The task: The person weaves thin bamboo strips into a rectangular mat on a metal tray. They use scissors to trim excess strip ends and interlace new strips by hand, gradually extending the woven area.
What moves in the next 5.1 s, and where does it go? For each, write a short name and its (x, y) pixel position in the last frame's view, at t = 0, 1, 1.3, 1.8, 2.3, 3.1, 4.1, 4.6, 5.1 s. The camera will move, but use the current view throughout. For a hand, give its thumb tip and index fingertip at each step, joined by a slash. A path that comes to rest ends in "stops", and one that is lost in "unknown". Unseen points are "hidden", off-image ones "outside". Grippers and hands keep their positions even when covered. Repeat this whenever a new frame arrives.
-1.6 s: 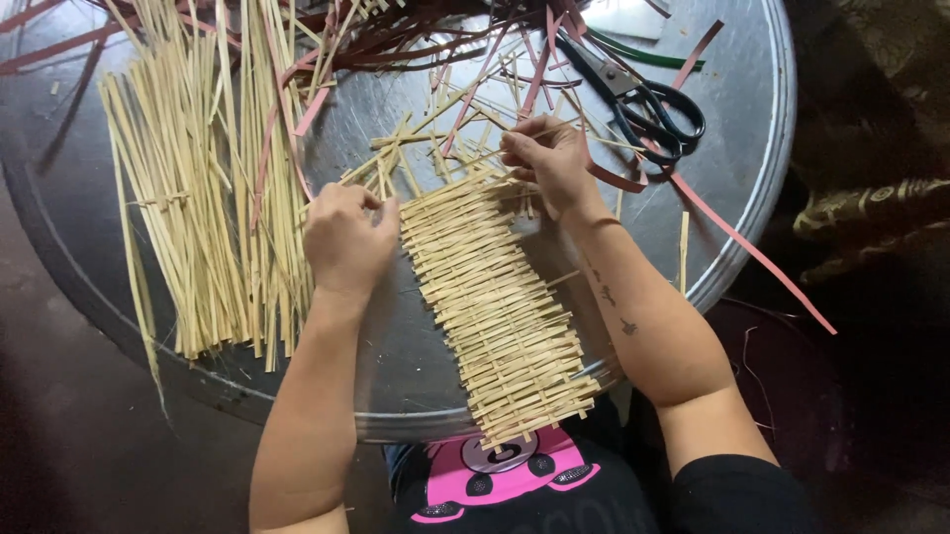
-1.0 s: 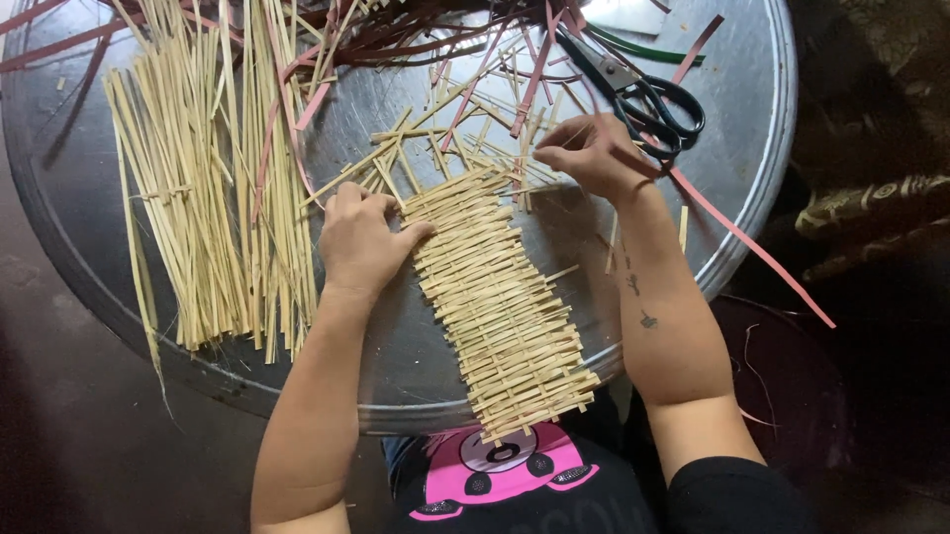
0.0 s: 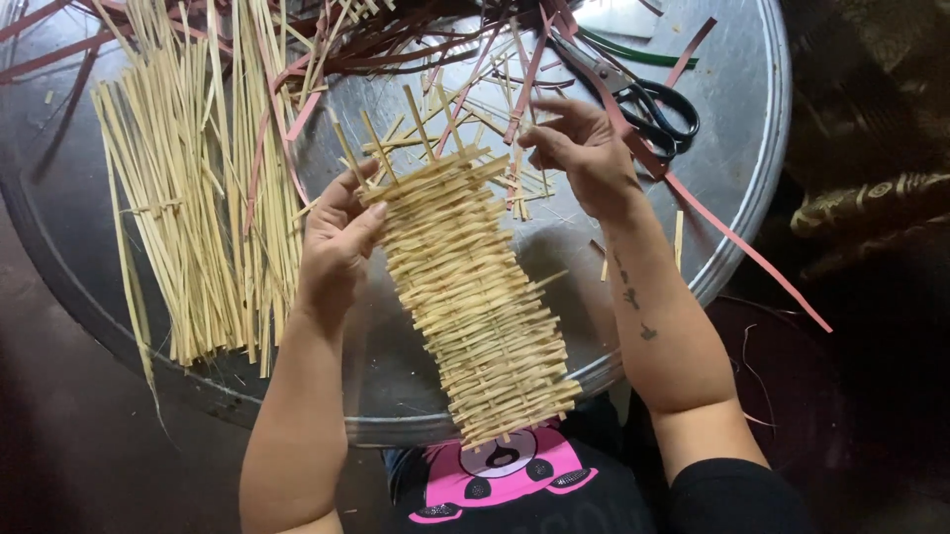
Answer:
woven bamboo mat: (475, 300) (482, 328) (484, 327) (484, 329) (484, 331) (481, 340) (472, 347) stops
short bamboo strip: (520, 154) (492, 124) (482, 155) (488, 152) (482, 108) (446, 163) (426, 181) (432, 179) (436, 182)
left hand: (383, 206)/(376, 160) (414, 230)/(411, 177) (416, 230)/(412, 176) (415, 233)/(410, 182) (412, 234)/(408, 186) (405, 222)/(407, 181) (389, 189)/(391, 158) (399, 205)/(391, 163) (397, 196)/(393, 167)
right hand: (533, 134)/(535, 100) (508, 149)/(501, 138) (507, 170)/(495, 158) (513, 157)/(505, 148) (527, 135)/(523, 126) (493, 171)/(486, 170) (467, 185)/(463, 191) (468, 182)/(462, 185) (468, 184)/(460, 184)

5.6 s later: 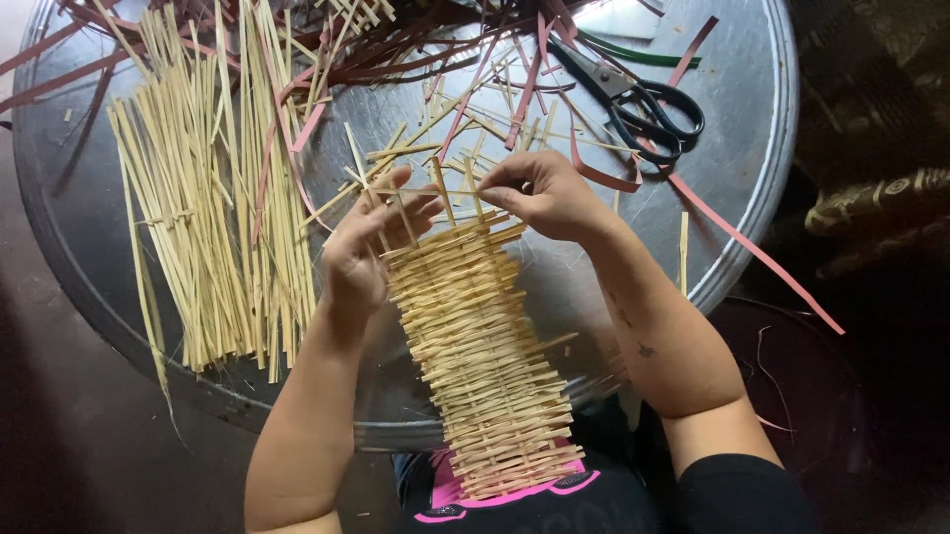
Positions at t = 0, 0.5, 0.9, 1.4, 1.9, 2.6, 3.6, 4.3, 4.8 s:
short bamboo strip: (433, 191) (435, 188) (436, 189) (437, 189) (441, 194) (441, 190) (444, 207) (434, 217) (432, 218)
left hand: (378, 212)/(404, 169) (409, 219)/(372, 164) (387, 215)/(373, 183) (353, 205)/(380, 184) (364, 202)/(392, 198) (359, 203)/(381, 209) (369, 208)/(392, 220) (382, 226)/(386, 232) (381, 224)/(381, 234)
right hand: (480, 187)/(473, 188) (476, 194)/(473, 186) (476, 189)/(475, 181) (482, 188)/(481, 186) (483, 179)/(488, 184) (474, 185)/(469, 187) (473, 189)/(484, 192) (463, 200)/(476, 198) (469, 200)/(487, 198)

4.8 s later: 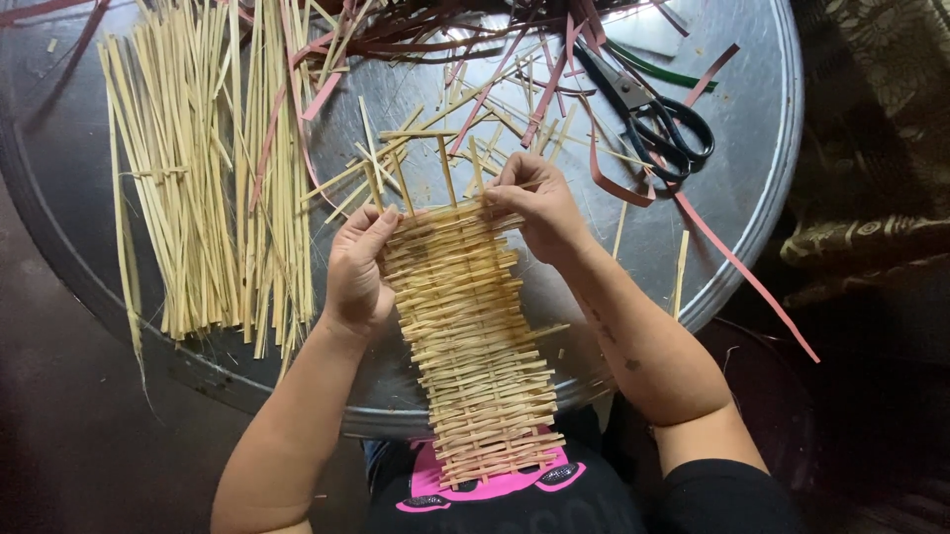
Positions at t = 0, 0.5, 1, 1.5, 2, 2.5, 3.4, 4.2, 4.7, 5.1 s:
woven bamboo mat: (472, 343) (474, 345) (478, 344) (483, 326) stops
short bamboo strip: (445, 206) (448, 207) (474, 202) hidden hidden hidden hidden hidden hidden hidden
long bamboo strip: hidden hidden hidden hidden hidden hidden (340, 105) (586, 165) (685, 120) (627, 113)
left hand: (393, 206)/(392, 217) (395, 206)/(393, 217) (417, 215)/(423, 215) (402, 208)/(402, 210) (358, 203)/(355, 208) (345, 196)/(343, 194) (349, 145)/(347, 142) (451, 215)/(459, 209) (377, 170)/(351, 197) (366, 169)/(365, 178)
right hand: (484, 193)/(502, 193) (482, 193)/(502, 190) (525, 135)/(508, 154) (542, 132)/(542, 139) (531, 138)/(533, 145) (522, 139)/(526, 140) (531, 138)/(535, 135) (500, 171)/(490, 161) (578, 131)/(589, 113) (568, 143)/(575, 120)

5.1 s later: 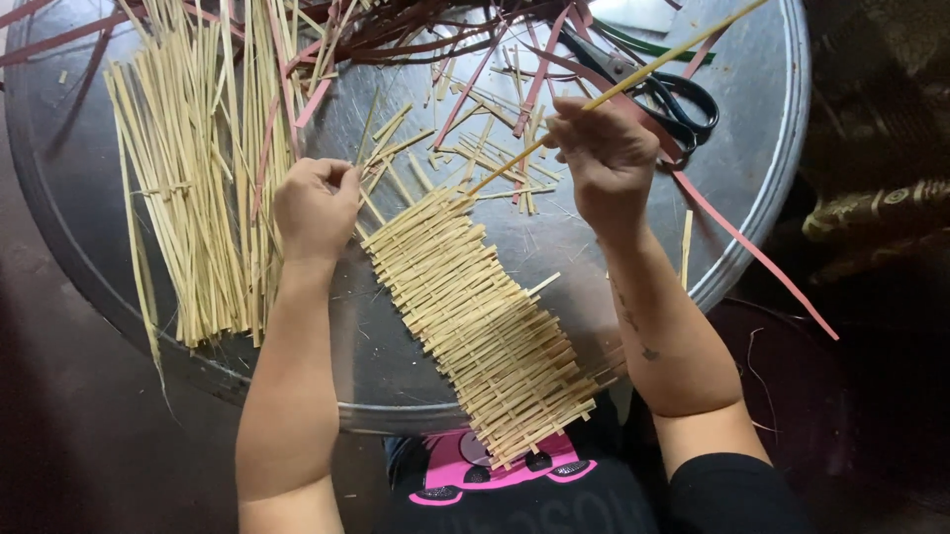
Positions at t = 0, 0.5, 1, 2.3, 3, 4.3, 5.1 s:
black-handled scissors: (638, 85) (638, 85) (638, 85) (638, 85) (641, 86) (575, 103) (526, 165)
long bamboo strip: (609, 93) (552, 120) (538, 121) (540, 118) (459, 95) (389, 80) (423, 93)
short bamboo strip: (365, 136) (478, 179) (504, 196) (513, 207) (462, 180) (410, 151) (401, 198)
long pink strip: (750, 248) (750, 248) (750, 248) (750, 248) (759, 252) (722, 271) (710, 258)
bent pink strip: hidden hidden hidden hidden (805, 105) (752, 166) (742, 135)
left hand: (361, 171)/(361, 180) (477, 233)/(477, 222) (493, 251)/(499, 232) (496, 260)/(501, 244) (462, 222)/(464, 210) (422, 188)/(421, 180) (407, 228)/(406, 206)
right hand: (551, 130)/(556, 105) (528, 148)/(524, 130) (521, 143)/(520, 123) (523, 142)/(521, 124) (668, 109)/(670, 88) (559, 153)/(591, 122) (536, 215)/(526, 182)

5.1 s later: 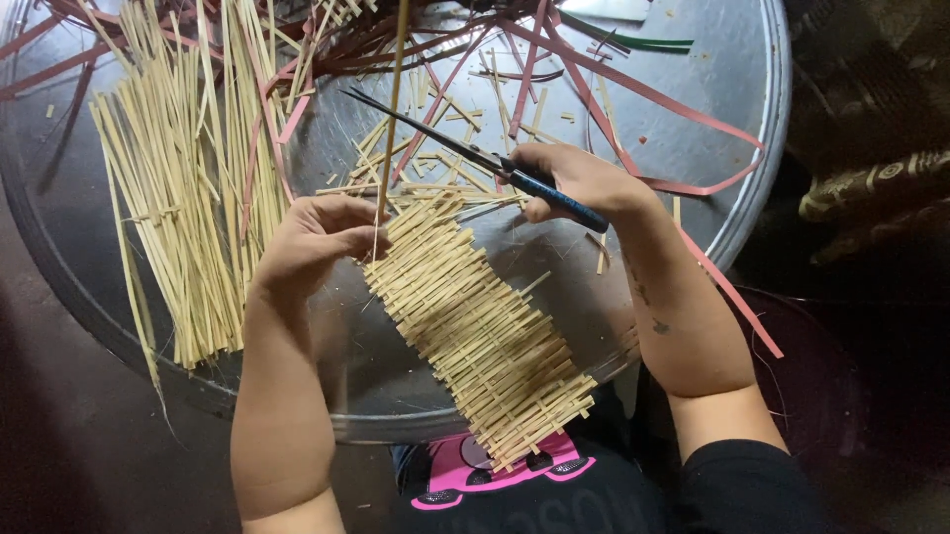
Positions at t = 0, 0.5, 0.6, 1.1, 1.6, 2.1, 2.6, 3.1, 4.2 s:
black-handled scissors: (502, 166) (500, 168) (500, 168) (501, 170) (501, 174) (505, 179) (506, 182) (519, 147) (614, 68)
long bamboo strip: (395, 101) (414, 101) (416, 101) (419, 100) (423, 101) (428, 99) (434, 102) (482, 132) (490, 137)
left hand: (389, 236)/(387, 215) (395, 242)/(396, 220) (395, 242)/(397, 220) (395, 243)/(398, 220) (395, 243)/(399, 220) (393, 246)/(398, 223) (388, 251)/(396, 232) (374, 242)/(377, 223) (388, 162)/(413, 173)
right hand: (513, 215)/(506, 183) (512, 214)/(503, 184) (512, 216)/(503, 184) (511, 213)/(504, 187) (512, 215)/(503, 187) (503, 213)/(509, 195) (510, 228)/(512, 205) (521, 196)/(524, 183) (572, 104)/(582, 104)

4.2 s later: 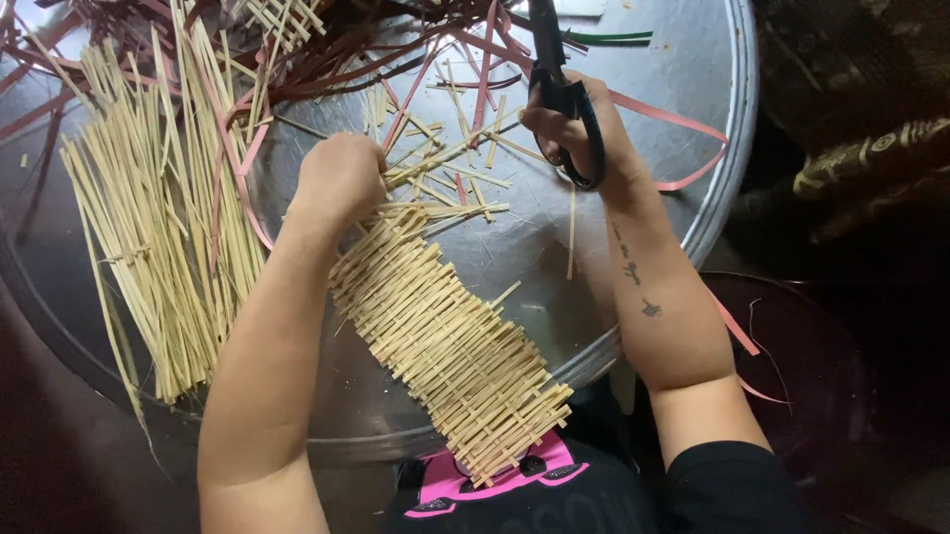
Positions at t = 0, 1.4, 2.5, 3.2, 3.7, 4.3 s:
black-handled scissors: (552, 77) (553, 81) (471, 123) (432, 158) stops
long bamboo strip: (445, 153) (428, 157) (305, 136) (296, 130) (308, 124) (293, 125)
left hand: (349, 185)/(377, 193) (362, 194)/(385, 203) (374, 200)/(370, 191) (386, 197)/(375, 192) (393, 203)/(382, 197) (399, 200)/(391, 187)
right hand: (519, 115)/(532, 113) (521, 114)/(534, 114) (436, 186)/(447, 167) (403, 224)/(413, 206) (407, 224)/(415, 203) (408, 225)/(419, 200)

